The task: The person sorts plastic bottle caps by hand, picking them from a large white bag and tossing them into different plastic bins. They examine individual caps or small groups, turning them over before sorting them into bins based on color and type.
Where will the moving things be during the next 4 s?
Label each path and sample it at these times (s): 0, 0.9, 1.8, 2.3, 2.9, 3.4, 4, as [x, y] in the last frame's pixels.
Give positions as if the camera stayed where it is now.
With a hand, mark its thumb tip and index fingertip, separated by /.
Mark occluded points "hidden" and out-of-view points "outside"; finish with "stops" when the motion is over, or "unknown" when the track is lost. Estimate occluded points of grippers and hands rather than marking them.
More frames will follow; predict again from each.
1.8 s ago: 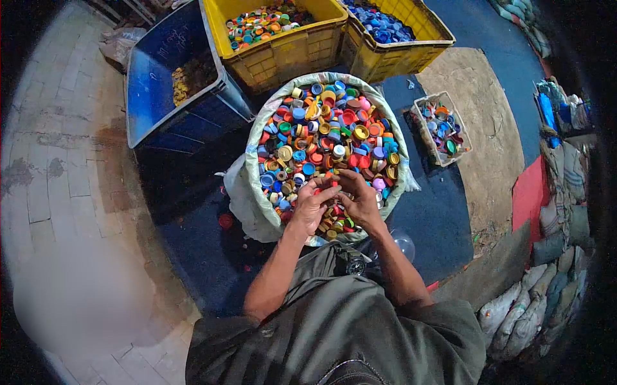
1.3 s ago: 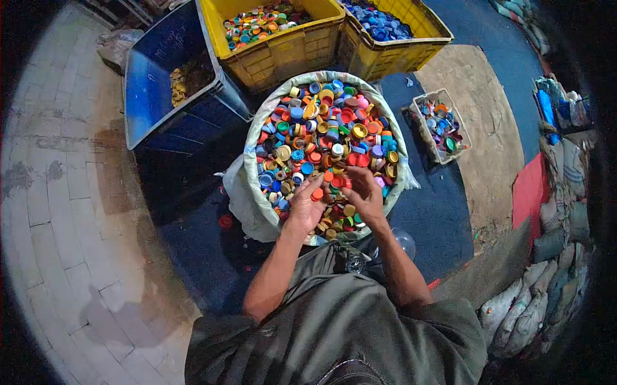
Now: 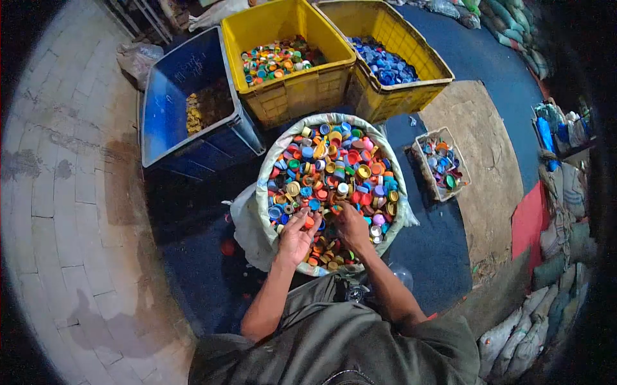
left hand: [304, 215]/[306, 210] [257, 95]/[262, 90] [337, 291]/[347, 284] [336, 289]/[341, 287] [274, 266]/[271, 265] [301, 219]/[291, 208] [318, 211]/[305, 194]
right hand: [338, 220]/[340, 203] [364, 82]/[360, 73] [365, 181]/[362, 168] [366, 204]/[365, 188] [381, 203]/[380, 190] [381, 206]/[385, 194] [373, 208]/[375, 197]

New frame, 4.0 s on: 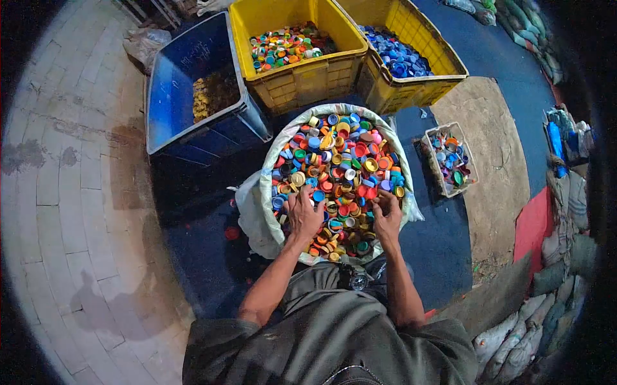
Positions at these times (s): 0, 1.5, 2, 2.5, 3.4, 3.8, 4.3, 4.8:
sky blue bottle cap: [318, 196] [279, 215] [294, 209] hidden hidden hidden [355, 201] [364, 200]
teal blue bottle caps: hidden hidden [351, 189] [387, 201] [410, 212] [407, 198] [403, 182] [404, 183]
pale blue bottle cap: hidden hidden hidden [371, 181] [377, 180] [361, 183] [354, 191] [359, 191]
left hand: [322, 203]/[310, 186] [276, 201]/[281, 198] [292, 197]/[292, 189] [319, 186]/[312, 183] [369, 184]/[371, 172] [357, 183]/[362, 180] [346, 190]/[353, 186] [349, 185]/[358, 184]
right hand: [378, 204]/[381, 192] [313, 194]/[309, 173] [350, 196]/[355, 182] [399, 192]/[387, 189] [419, 201]/[412, 203] [407, 189]/[412, 172] [404, 190]/[408, 170] [405, 194]/[409, 173]

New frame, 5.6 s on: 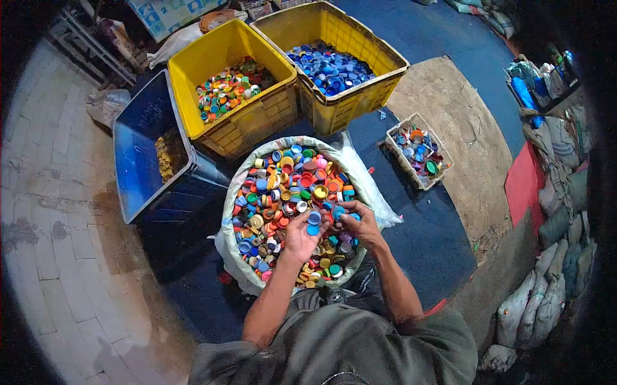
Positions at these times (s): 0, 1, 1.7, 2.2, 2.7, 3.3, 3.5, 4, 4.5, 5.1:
sky blue bottle cap: [312, 230] [317, 222] [326, 132] hidden hidden hidden hidden hidden hidden hidden
teal blue bottle caps: [340, 213] [349, 215] [354, 127] hidden hidden hidden hidden hidden hidden hidden
pale blue bottle cap: [314, 218] [318, 210] [328, 122] hidden hidden hidden hidden hidden hidden hidden
left hand: [306, 212]/[317, 211] [309, 204]/[321, 202] [308, 112]/[328, 117] [267, 96]/[285, 101] [265, 188]/[256, 181] [276, 183]/[260, 174] [269, 183]/[260, 177] [255, 198]/[254, 196] [269, 200]/[264, 197] [285, 199]/[279, 172]
right hand: [341, 216]/[340, 205] [355, 207]/[349, 193] [365, 125]/[359, 124] [371, 128]/[368, 121] [348, 204]/[354, 186] [333, 216]/[338, 198] [326, 213]/[331, 195] [290, 180]/[292, 160] [285, 180]/[283, 161] [358, 204]/[348, 193]

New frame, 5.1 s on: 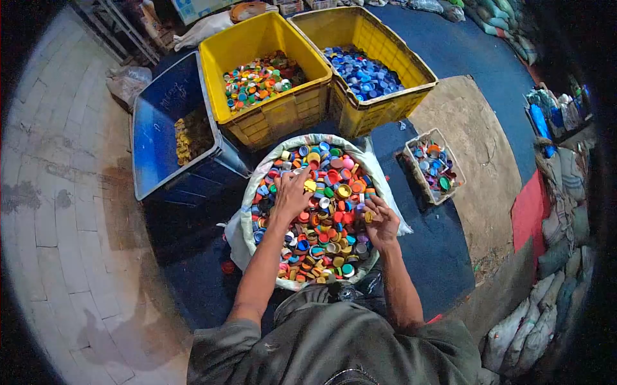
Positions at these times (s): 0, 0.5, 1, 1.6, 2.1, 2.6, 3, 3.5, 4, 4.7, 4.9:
yellow bottle caps: [309, 185] [286, 186] [297, 188] [309, 191] [298, 197] [257, 224] [179, 161] hidden hidden hidden hidden
shiny gold bottle cap: [344, 192] [344, 192] [343, 191] [355, 199] [350, 203] [303, 203] [192, 146] hidden hidden hidden hidden
left hand: [310, 194]/[308, 167] [294, 188]/[290, 174] [294, 203]/[288, 210] [311, 192]/[308, 179] [304, 192]/[302, 185] [249, 210]/[251, 206] [148, 173]/[164, 155] [226, 199]/[226, 196] [276, 217]/[263, 204] [281, 217]/[268, 200] [280, 216]/[268, 200]
right hand: [381, 207]/[372, 195] [357, 208]/[362, 197] [347, 200]/[350, 186] [358, 204]/[361, 192] [356, 205]/[354, 193] [308, 200]/[296, 194] [205, 136]/[203, 141] [307, 169]/[302, 162] [344, 224]/[342, 209] [334, 230]/[331, 217] [332, 230]/[329, 217]

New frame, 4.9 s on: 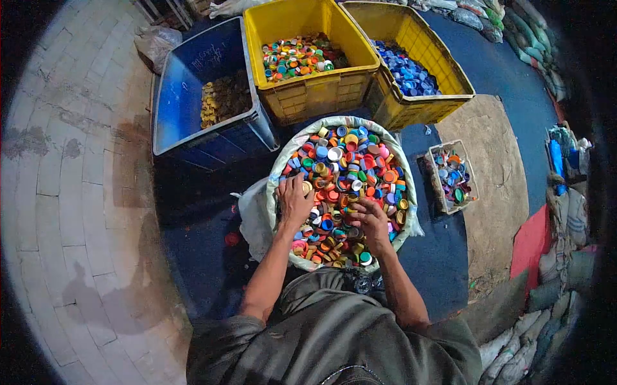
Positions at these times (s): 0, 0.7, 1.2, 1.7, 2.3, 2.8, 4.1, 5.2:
pale gold bottle cap: [306, 187] [290, 205] [291, 208] hidden hidden hidden [299, 208] hidden
dark gold bottle caps: hidden [321, 169] [322, 169] [334, 184] [360, 197] hidden [344, 201] hidden
small gold bottle cap: hidden hidden hidden [322, 172] [322, 170] [319, 175] [298, 194] hidden
left hand: [310, 191]/[301, 173] [281, 191]/[292, 190] [284, 195]/[290, 192] [317, 178]/[309, 166] [322, 177]/[321, 161] [325, 179]/[318, 169] [274, 193]/[296, 187] [293, 184]/[293, 178]
right hand: [363, 213]/[360, 201] [336, 188]/[344, 170] [327, 178]/[329, 155] [335, 189]/[345, 169] [362, 195]/[358, 191] [372, 205]/[374, 203] [352, 193]/[344, 191] [388, 188]/[384, 171]

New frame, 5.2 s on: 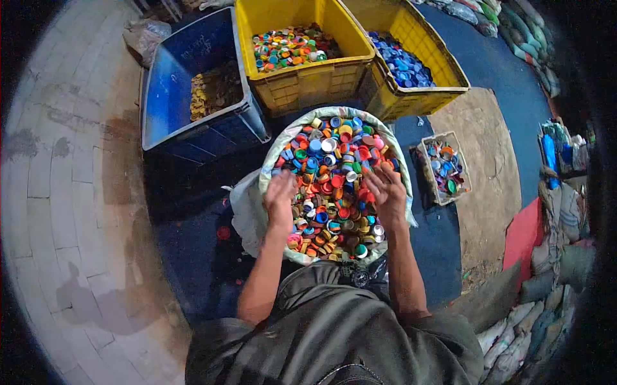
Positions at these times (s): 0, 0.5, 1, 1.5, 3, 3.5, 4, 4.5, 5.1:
yellow plastic piece: hidden hidden hidden hidden hidden [380, 144] [380, 146] [431, 173] hidden
left hand: [287, 180]/[286, 173] [326, 202]/[320, 194] [404, 176]/[401, 163] [401, 168]/[398, 156] [322, 177]/[320, 162] [321, 178]/[308, 161] [327, 178]/[316, 164] [335, 157]/[327, 142] [337, 159]/[326, 146]
right hand: [385, 183]/[380, 166] [399, 215]/[404, 204] [385, 209]/[408, 205] [396, 196]/[417, 195] [336, 184]/[341, 157] [377, 165]/[385, 157] [379, 152]/[379, 150] [428, 176]/[427, 179] [443, 193]/[443, 191]

